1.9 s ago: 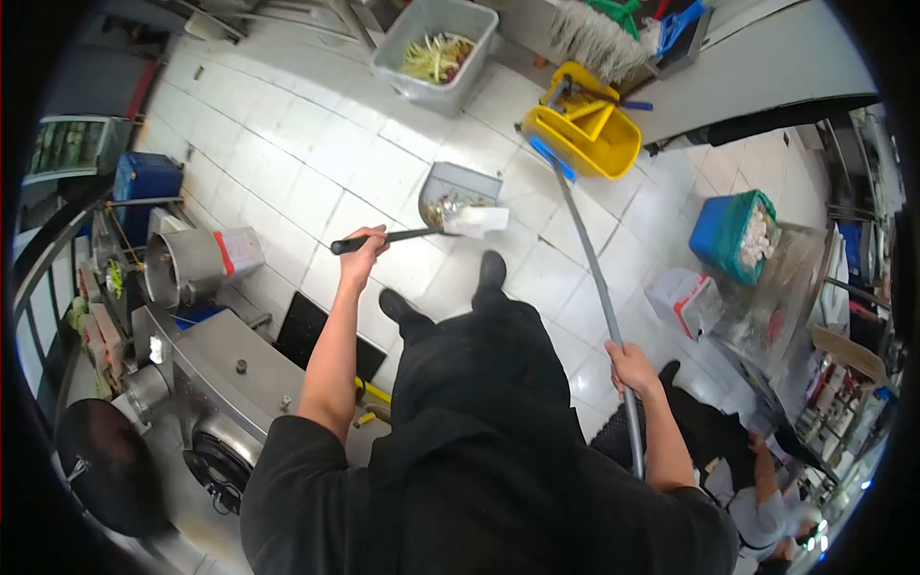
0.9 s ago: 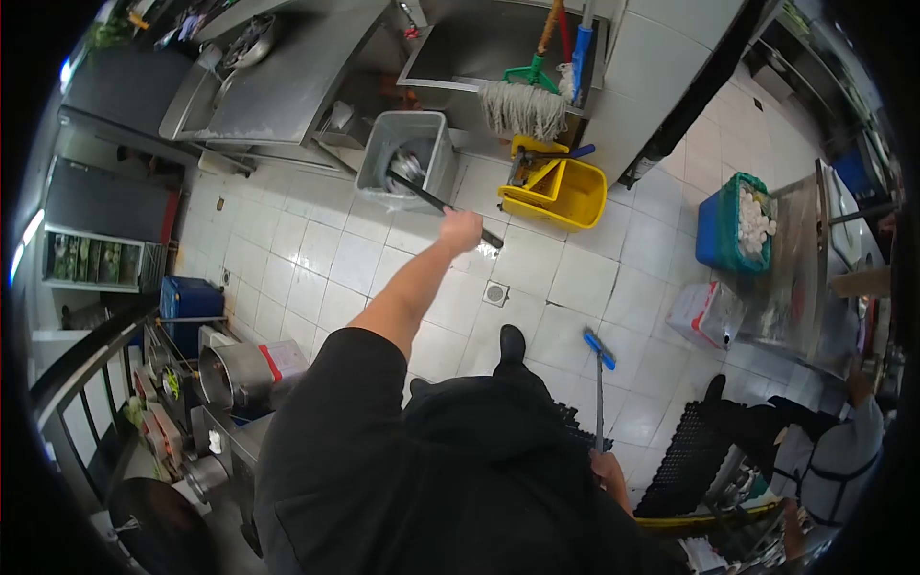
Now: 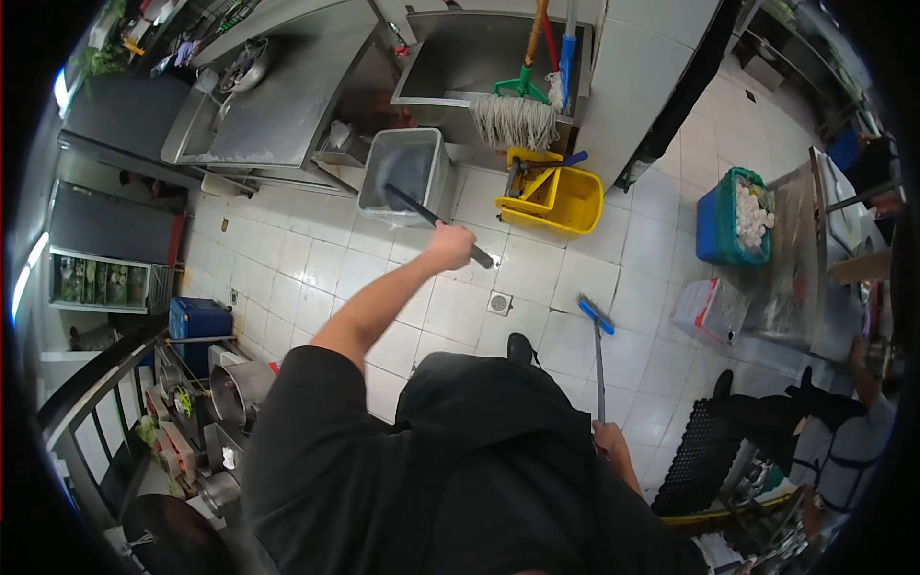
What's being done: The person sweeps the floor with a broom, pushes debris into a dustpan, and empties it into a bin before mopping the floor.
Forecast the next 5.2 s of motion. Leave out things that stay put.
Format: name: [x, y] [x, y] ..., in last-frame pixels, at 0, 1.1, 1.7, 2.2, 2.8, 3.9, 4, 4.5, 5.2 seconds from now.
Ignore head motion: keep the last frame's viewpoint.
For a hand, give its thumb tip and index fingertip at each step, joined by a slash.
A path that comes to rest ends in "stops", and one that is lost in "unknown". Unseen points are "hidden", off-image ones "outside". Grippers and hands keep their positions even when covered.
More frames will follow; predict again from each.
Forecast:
gray dustpan with long black handle: [408, 187] [443, 69] [444, 88] stops
blue broom with gray handle: [599, 367] [499, 331] [517, 228] [476, 77] outside [496, 37] [491, 29] [526, 7] [528, 8]
string mop with wooden handle and green clamp: [526, 68] [526, 68] [526, 68] [526, 68] [526, 68] [526, 68] [526, 68] [526, 68] [559, 33]
left hand: [456, 245]/[458, 245] [417, 9]/[411, 14] [384, 147]/[387, 146] [296, 301]/[297, 307] [328, 277]/[328, 279] [313, 357]/[314, 358] [288, 345]/[293, 350] [295, 287]/[296, 289] [344, 353]/[344, 357]
right hand: [595, 421]/[594, 439] [468, 375]/[477, 386] [475, 196]/[483, 196] [404, 40]/[410, 42] unknown

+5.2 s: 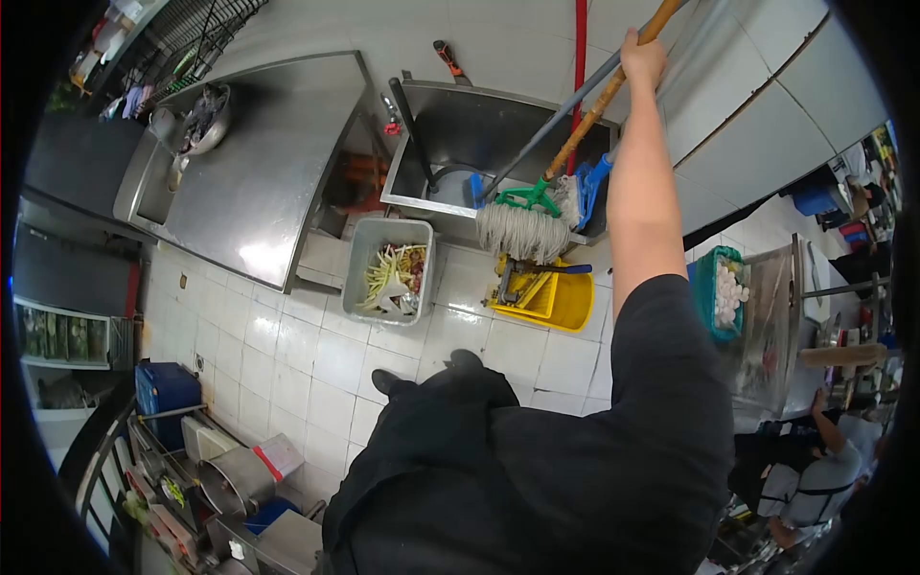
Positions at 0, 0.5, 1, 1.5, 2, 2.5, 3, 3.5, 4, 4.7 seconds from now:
blue broom with gray handle: [563, 111] [545, 122] [545, 122] [545, 122] [545, 122] [545, 122] hidden hidden hidden hidden
string mop with wooden handle and green clamp: [582, 132] [627, 132] [484, 329] [297, 305] [292, 344] [235, 315] [147, 260] [157, 262] [136, 247] [147, 256]
left hand: [357, 476]/[355, 478] [344, 434]/[343, 433] [348, 501]/[349, 503] [310, 500]/[312, 496] [233, 384]/[225, 375] [170, 322]/[170, 330] [139, 319]/[141, 319] [140, 337]/[145, 341] [112, 275]/[115, 276] [106, 264]/[106, 257]
right hand: [629, 29]/[654, 48] outside/[691, 43] outside [166, 451]/[181, 450] [187, 414]/[191, 413] [107, 351]/[112, 348] [124, 276]/[126, 276] [109, 278]/[111, 279] [102, 252]/[102, 252] [81, 264]/[82, 263]

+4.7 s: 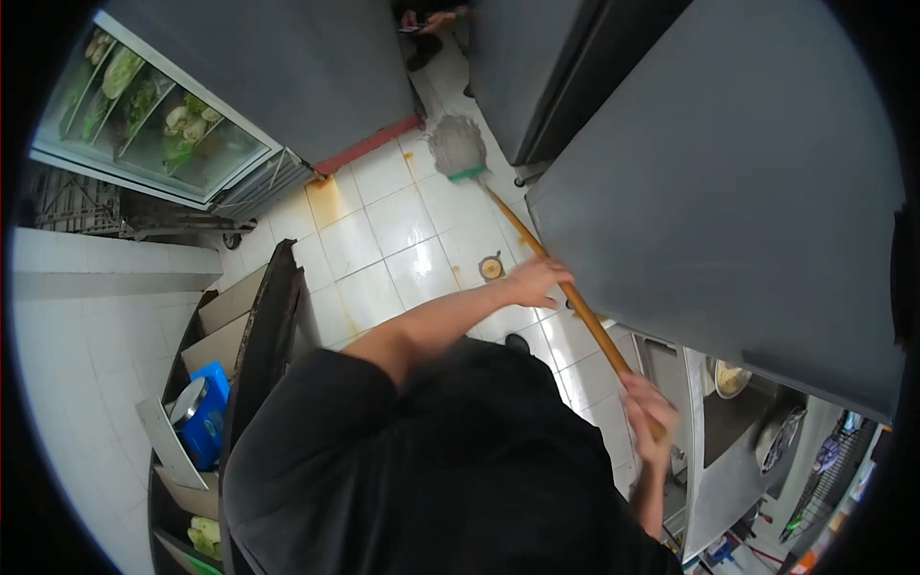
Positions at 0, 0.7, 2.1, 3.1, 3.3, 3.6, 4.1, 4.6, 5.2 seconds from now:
string mop with wooden handle and green clamp: [539, 252] [460, 240] [328, 225] [240, 231] [269, 199] [372, 227] [560, 291] [526, 188] [485, 108]
left hand: [560, 304]/[570, 280] [466, 254]/[463, 238] [360, 238]/[368, 233] [270, 225]/[267, 229] [315, 192]/[315, 199] [433, 245]/[426, 247] [579, 335]/[587, 336] [535, 232]/[520, 223] [494, 159]/[491, 158]
right hand: [632, 402]/[631, 395] [533, 333]/[529, 332] [385, 247]/[386, 263] [261, 212]/[262, 217] [306, 183]/[305, 191] [466, 263]/[466, 274] [668, 449]/[660, 451] [561, 286]/[564, 307] [503, 172]/[514, 187]

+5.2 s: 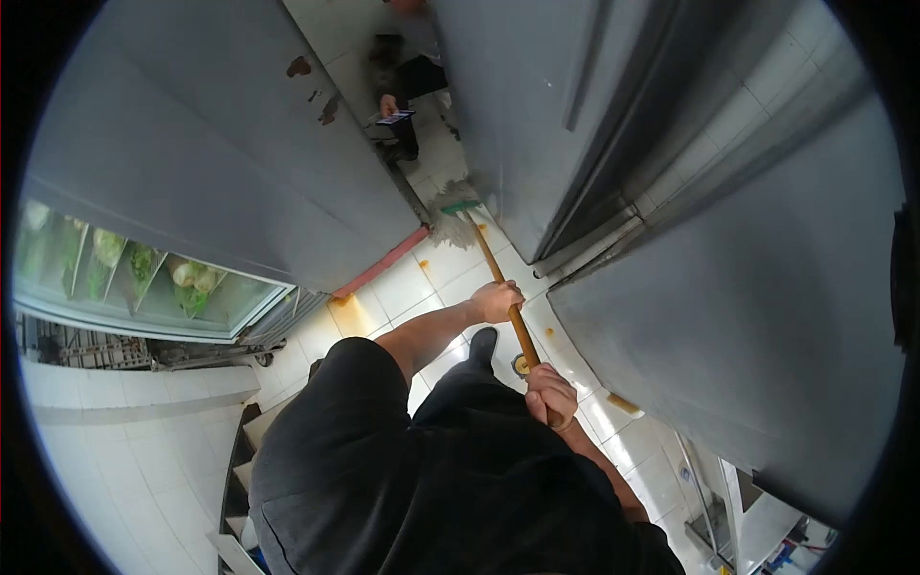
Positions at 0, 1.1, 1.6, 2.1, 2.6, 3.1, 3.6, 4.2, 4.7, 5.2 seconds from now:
string mop with wooden handle and green clamp: [497, 277] [457, 204] [451, 187] [545, 350] [619, 503] [466, 433] [461, 497] [420, 498] [407, 519] outside
left hand: [514, 312]/[511, 310] [497, 275]/[479, 265] [471, 232]/[471, 223] [562, 379]/[573, 362] [626, 507]/[627, 505] [472, 427]/[471, 405] [486, 476]/[490, 466] [443, 484]/[442, 477] [432, 493]/[425, 485] [547, 554]/[546, 550]
right hand: [527, 389]/[539, 399] [489, 324]/[489, 312] [462, 272]/[465, 266] [593, 481]/[595, 486] outside [522, 510]/[518, 511] outside [534, 495]/[536, 467] outside outside

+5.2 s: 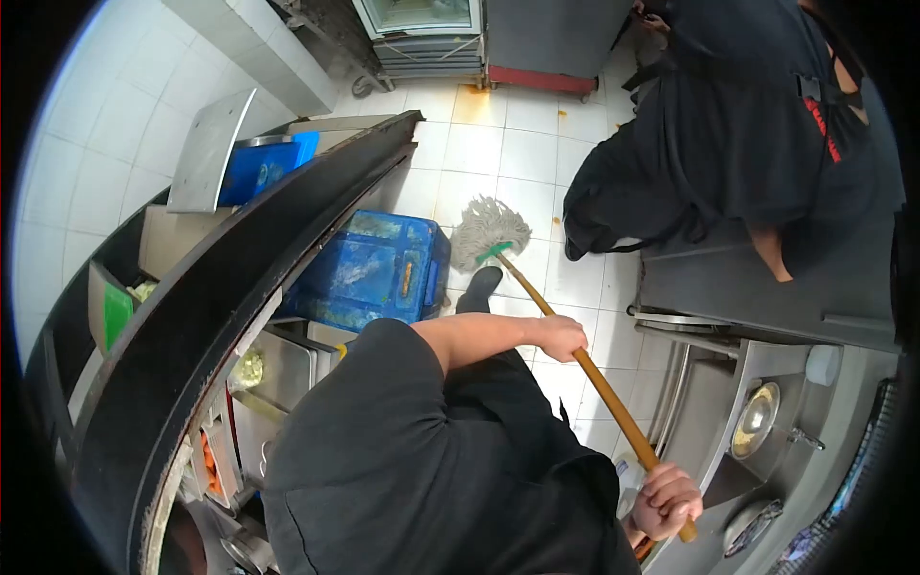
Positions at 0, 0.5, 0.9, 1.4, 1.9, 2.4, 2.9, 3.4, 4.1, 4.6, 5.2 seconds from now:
string mop with wooden handle and green clamp: [561, 328] [484, 217] [477, 202] [477, 210] [483, 214] [484, 190] [440, 184] [499, 157] [478, 156] [544, 339] [500, 199]
left hand: [573, 355]/[570, 352] [487, 246]/[488, 244] [488, 235]/[489, 233] [488, 239]/[486, 239] [493, 238]/[494, 234] [499, 229]/[506, 228] [442, 212]/[439, 213] [507, 209]/[508, 204] [479, 199]/[490, 181] [557, 334]/[540, 328] [518, 226]/[515, 218]
right hand: [685, 499]/[667, 505] [549, 330]/[544, 338] [524, 324]/[524, 328] [517, 322]/[517, 333] [544, 329]/[541, 332] [626, 209]/[632, 242] [500, 182]/[517, 203] [537, 201]/[573, 225] [470, 249]/[487, 263] [613, 509]/[609, 510] [566, 345]/[548, 330]

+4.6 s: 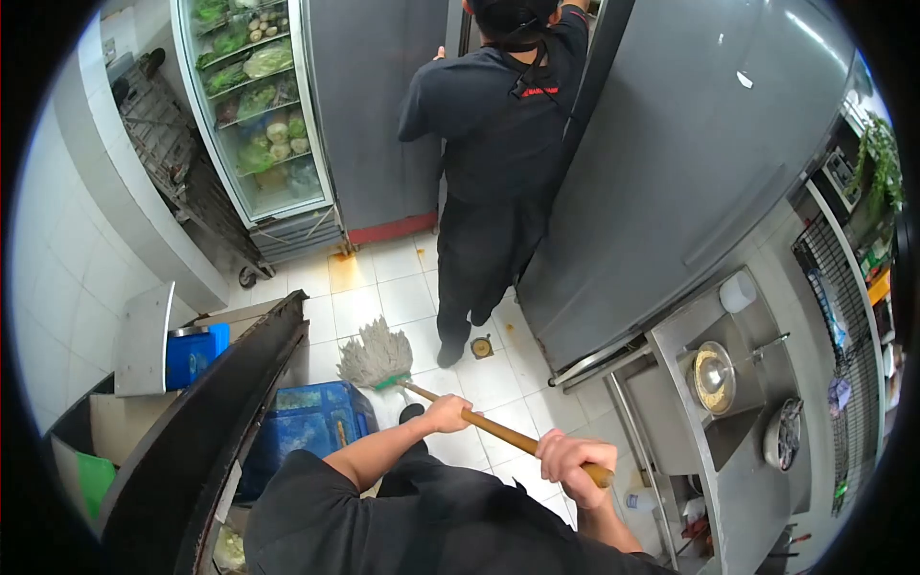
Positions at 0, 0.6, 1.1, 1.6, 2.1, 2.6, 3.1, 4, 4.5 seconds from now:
string mop with wooden handle and green clamp: [457, 411] [385, 331] [334, 271] [350, 254] [377, 266] [402, 295] [581, 456] [534, 280] [617, 446]
left hand: [477, 415]/[463, 419] [410, 352]/[406, 347] [354, 296]/[356, 290] [377, 284]/[366, 292] [383, 284]/[374, 288] [399, 320]/[402, 306] [556, 483]/[565, 488] [506, 313]/[517, 291] [591, 490]/[588, 487]
right hand: [561, 470]/[566, 478] [448, 382]/[441, 388] [350, 307]/[353, 314] [345, 269]/[355, 273] [377, 277]/[386, 289] [416, 331]/[427, 343] [689, 543]/[689, 552] [525, 333]/[529, 342] [716, 537]/[703, 559]

